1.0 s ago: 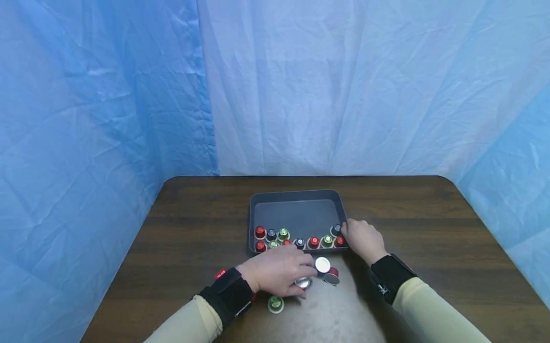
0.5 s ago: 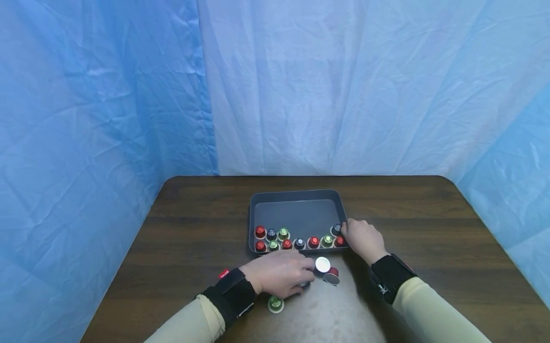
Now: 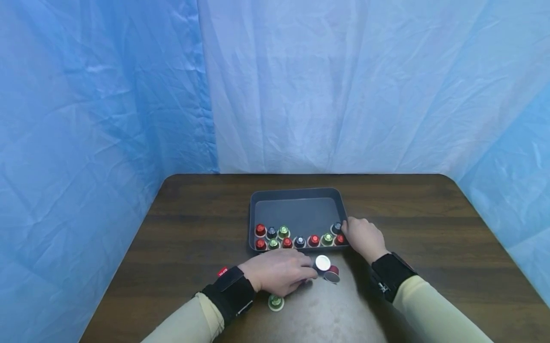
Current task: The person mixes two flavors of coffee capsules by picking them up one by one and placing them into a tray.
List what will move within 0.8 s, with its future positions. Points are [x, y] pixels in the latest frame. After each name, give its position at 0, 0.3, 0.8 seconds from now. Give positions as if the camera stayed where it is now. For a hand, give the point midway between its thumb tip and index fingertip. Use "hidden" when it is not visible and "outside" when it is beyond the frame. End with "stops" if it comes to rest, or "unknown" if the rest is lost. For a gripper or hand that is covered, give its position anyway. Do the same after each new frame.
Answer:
left hand: [307, 280] [311, 276] [312, 261]

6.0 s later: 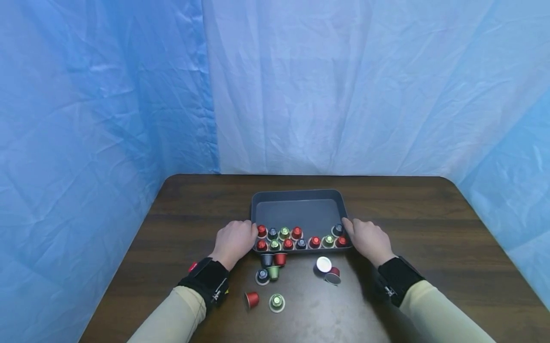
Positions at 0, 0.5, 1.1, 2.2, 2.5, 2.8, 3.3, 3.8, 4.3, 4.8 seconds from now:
right hand: [344, 226] [348, 229] [340, 254] [326, 275] [325, 274] [323, 279] [324, 283] [327, 284] [327, 279] [327, 268]

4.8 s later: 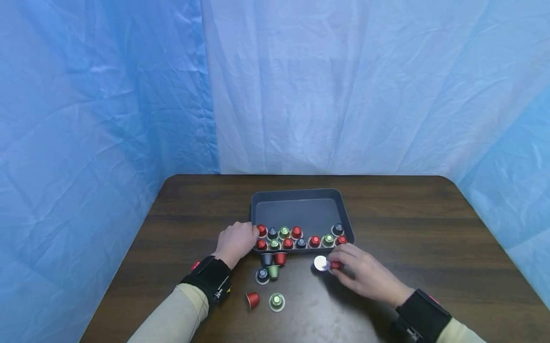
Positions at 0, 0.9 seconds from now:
red coffee capsule: [334, 265] [330, 240]
right hand: [326, 267] [325, 242]

